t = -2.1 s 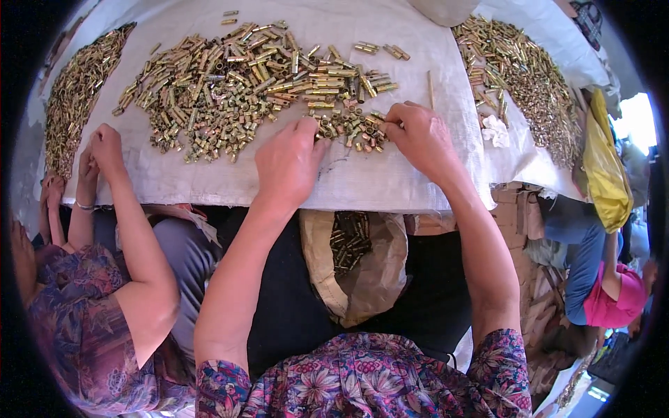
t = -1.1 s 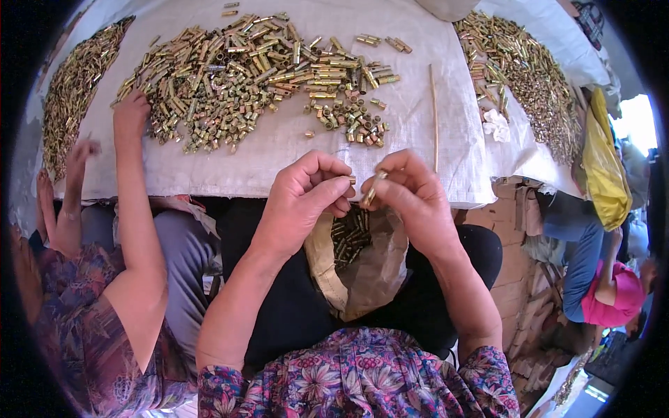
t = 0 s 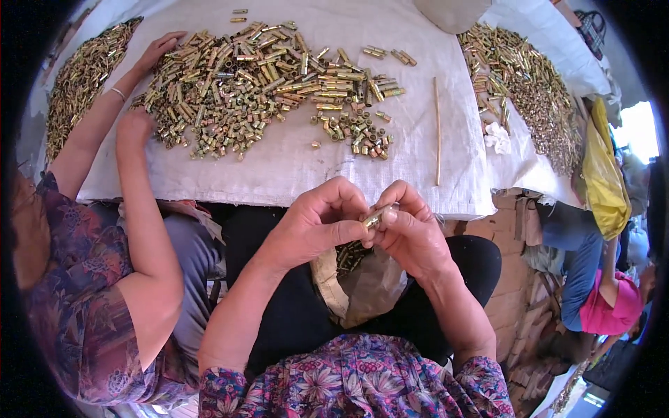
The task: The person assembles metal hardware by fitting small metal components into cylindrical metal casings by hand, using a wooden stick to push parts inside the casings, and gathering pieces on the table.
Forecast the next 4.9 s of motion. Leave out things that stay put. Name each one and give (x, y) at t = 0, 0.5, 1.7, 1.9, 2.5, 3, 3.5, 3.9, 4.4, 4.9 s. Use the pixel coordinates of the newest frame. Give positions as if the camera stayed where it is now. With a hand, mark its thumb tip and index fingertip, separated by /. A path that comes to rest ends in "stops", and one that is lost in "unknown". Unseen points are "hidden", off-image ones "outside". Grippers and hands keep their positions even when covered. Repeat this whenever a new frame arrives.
brass cylindrical casing: (375, 90) (375, 90) (365, 181) (366, 184) (366, 199) (377, 224) (374, 217) hidden hidden hidden
brass cylindrical casing: (394, 92) (394, 92) (394, 92) (394, 92) (394, 92) (394, 92) (394, 92) (394, 92) (390, 106) (383, 179)
small brass insert: hidden (313, 145) (352, 179) (355, 183) hidden hidden hidden hidden hidden hidden
small brass insert: hidden hidden hidden hidden hidden hidden hidden hidden (335, 137) (366, 185)
left hand: (367, 228)/(363, 215) (318, 151)/(304, 142) (345, 178)/(357, 172) (346, 180)/(357, 172) (353, 192)/(350, 195) (372, 231)/(369, 219) (364, 212)/(358, 204) (339, 148)/(321, 144) (332, 144)/(325, 141) (360, 182)/(363, 179)
right hand: (388, 211)/(385, 205) (385, 99)/(388, 94) (382, 186)/(377, 180) (382, 188)/(377, 182) (382, 194)/(377, 192) (386, 216)/(381, 217) (384, 213)/(377, 215) (409, 121)/(411, 119) (401, 117)/(394, 104) (398, 166)/(398, 169)

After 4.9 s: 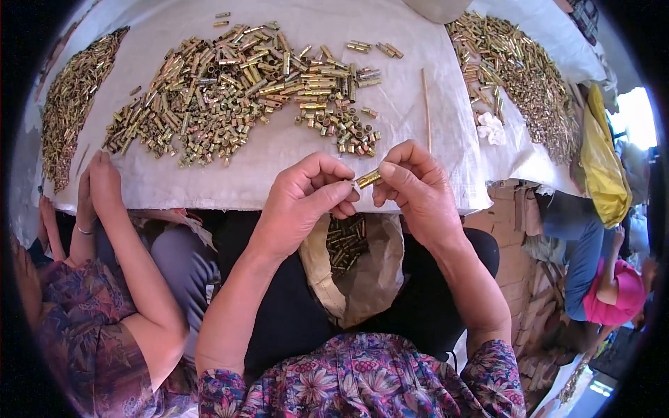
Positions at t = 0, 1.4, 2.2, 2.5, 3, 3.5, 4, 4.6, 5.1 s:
brass cylindrical casing: (369, 83) (369, 83) (380, 95) (381, 152) (367, 177) (365, 183) (381, 221) hidden hidden
small brass insert: hidden hidden hidden (337, 152) (356, 177) (355, 184) hidden hidden hidden
left hand: (346, 183)/(349, 179) (343, 160)/(342, 155) (334, 160)/(335, 148) (332, 163)/(328, 156) (351, 176)/(349, 173) (353, 178)/(346, 183) (371, 228)/(366, 218) (351, 168)/(346, 153) (353, 156)/(345, 150)
right hand: (386, 164)/(386, 167) (401, 138)/(404, 142) (390, 105)/(381, 90) (396, 140)/(398, 141) (388, 173)/(390, 173) (384, 186)/(387, 186) (396, 221)/(397, 219) (398, 202)/(397, 198) (391, 47)/(394, 37)

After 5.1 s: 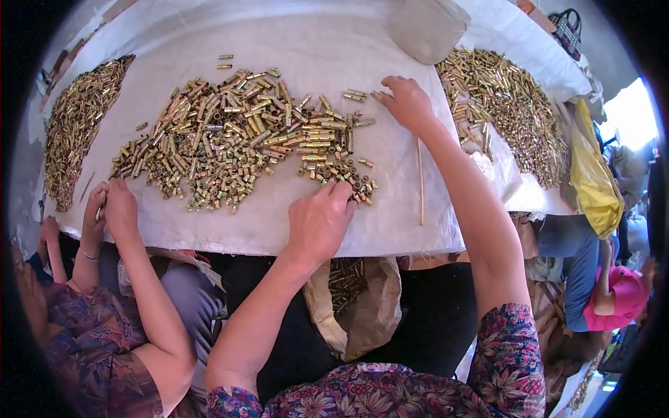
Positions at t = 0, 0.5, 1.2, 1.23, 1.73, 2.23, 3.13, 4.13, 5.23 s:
brass cylindrical casing: (378, 96) (388, 154) (358, 240) (358, 241) (361, 271) hidden hidden hidden hidden
brass cylindrical casing: (387, 97) (396, 155) (399, 173) (399, 173) (399, 173) (399, 173) (365, 228) (363, 243) (370, 279)
small brass insert: hidden (337, 192) (352, 236) (352, 236) hidden hidden hidden hidden hidden
small brass insert: hidden hidden hidden hidden hidden (331, 202) (351, 222) (353, 241) hidden
left hand: (349, 204)/(342, 198) (331, 194)/(334, 194) (345, 234)/(347, 229) (346, 236)/(348, 233) (359, 272)/(353, 263) (336, 212)/(329, 202) (349, 219)/(352, 217) (348, 237)/(348, 235) (367, 284)/(360, 272)
right hand: (382, 93)/(385, 83) (389, 158)/(392, 151) (370, 231)/(367, 228) (369, 233)/(366, 230) (370, 263)/(373, 261) (389, 234)/(387, 228) (378, 228)/(368, 218) (382, 235)/(376, 238) (383, 269)/(373, 269)

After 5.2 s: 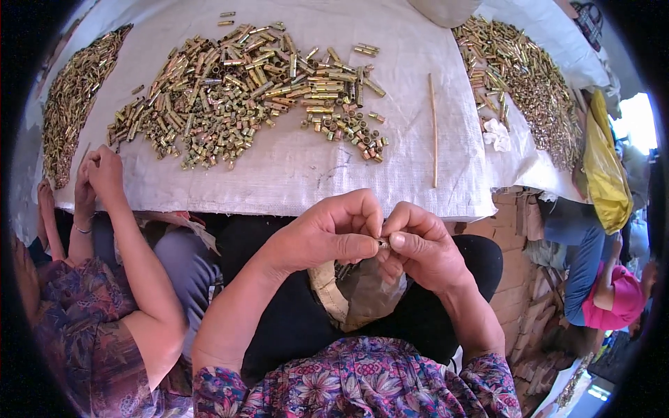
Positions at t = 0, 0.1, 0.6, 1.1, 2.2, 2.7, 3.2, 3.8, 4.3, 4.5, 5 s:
brass cylindrical casing: (374, 88) (374, 88) (374, 88) (382, 93) (371, 195) (378, 224) (374, 233) hidden hidden hidden hidden
brass cylindrical casing: (365, 51) (365, 51) (365, 51) (365, 51) (365, 51) (365, 51) (365, 51) (365, 51) (377, 82) (386, 111) (418, 180)
brass cylindrical casing: (368, 47) (368, 47) (368, 47) (368, 47) (368, 47) (368, 47) (368, 47) (367, 46) (372, 96) (377, 101) (395, 120)
left hand: (378, 250)/(370, 235) (375, 244)/(371, 231) (298, 135)/(294, 119) (300, 130)/(293, 123) (354, 185)/(350, 191) (363, 214)/(364, 211) (371, 203)/(360, 197) (366, 157)/(353, 150) (358, 159)/(354, 149) (358, 156)/(350, 148) (348, 193)/(348, 196)
right hand: (396, 233)/(383, 233) (392, 232)/(385, 234) (396, 106)/(399, 103) (391, 104)/(394, 100) (383, 196)/(376, 192) (389, 218)/(382, 221) (389, 231)/(383, 225) (379, 54)/(380, 51) (381, 94)/(381, 80) (385, 120)/(392, 109) (407, 157)/(415, 165)

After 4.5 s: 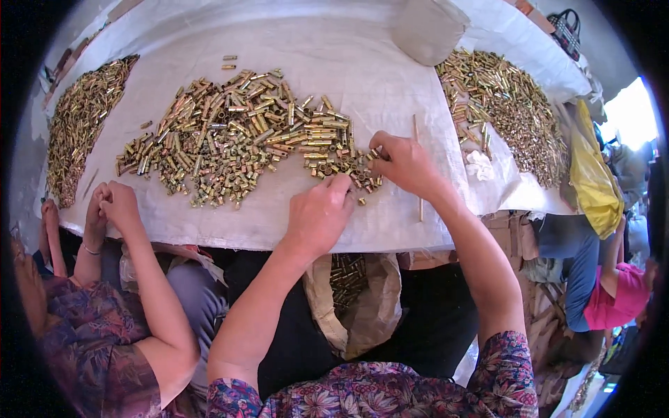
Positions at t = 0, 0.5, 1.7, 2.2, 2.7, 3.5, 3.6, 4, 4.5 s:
brass cylindrical casing: (373, 156) (399, 215) (368, 265) (368, 283) hidden hidden hidden hidden hidden
brass cylindrical casing: (367, 145) (382, 163) (382, 163) (382, 163) (382, 163) (373, 226) (372, 227) (368, 237) (371, 278)
left hand: (351, 196)/(343, 190) (343, 230)/(343, 232) (351, 259)/(353, 259) (353, 280)/(359, 276) (354, 211)/(359, 201) (355, 234)/(354, 229) (355, 237)/(353, 231) (354, 243)/(349, 238) (365, 294)/(366, 276)
right hand: (374, 162)/(380, 151) (394, 195)/(401, 202) (375, 269)/(382, 264) (378, 282)/(383, 282) (389, 164)/(392, 159) (391, 214)/(388, 213) (387, 220)/(386, 219) (385, 229)/(383, 232) (380, 259)/(378, 267)

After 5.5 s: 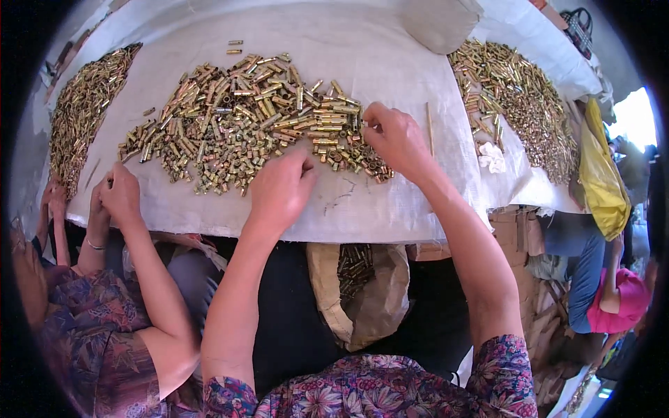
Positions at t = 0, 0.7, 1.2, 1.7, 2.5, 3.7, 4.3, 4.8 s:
wooden stick: (430, 130) (430, 130) (430, 130) (430, 130) (430, 130) (458, 158) (459, 174) (459, 176)
brass cylindrical casing: (365, 127) (365, 135) (368, 167) (369, 215) (374, 218) (366, 207) (366, 222) (363, 222)
small brass insert: hidden (314, 159) (323, 166) (356, 209) hidden hidden hidden hidden
left hand: (313, 174)/(306, 168) (314, 167)/(303, 160) (322, 170)/(315, 165) (348, 207)/(352, 204) (340, 198)/(344, 194) (360, 211)/(375, 212) (360, 217)/(377, 228) (359, 215)/(370, 230)
right hand: (368, 127)/(372, 120) (370, 143)/(375, 126) (381, 176)/(374, 161) (387, 220)/(380, 211) (389, 211)/(379, 210) (447, 170)/(446, 160) (460, 169)/(452, 167) (443, 181)/(435, 173)

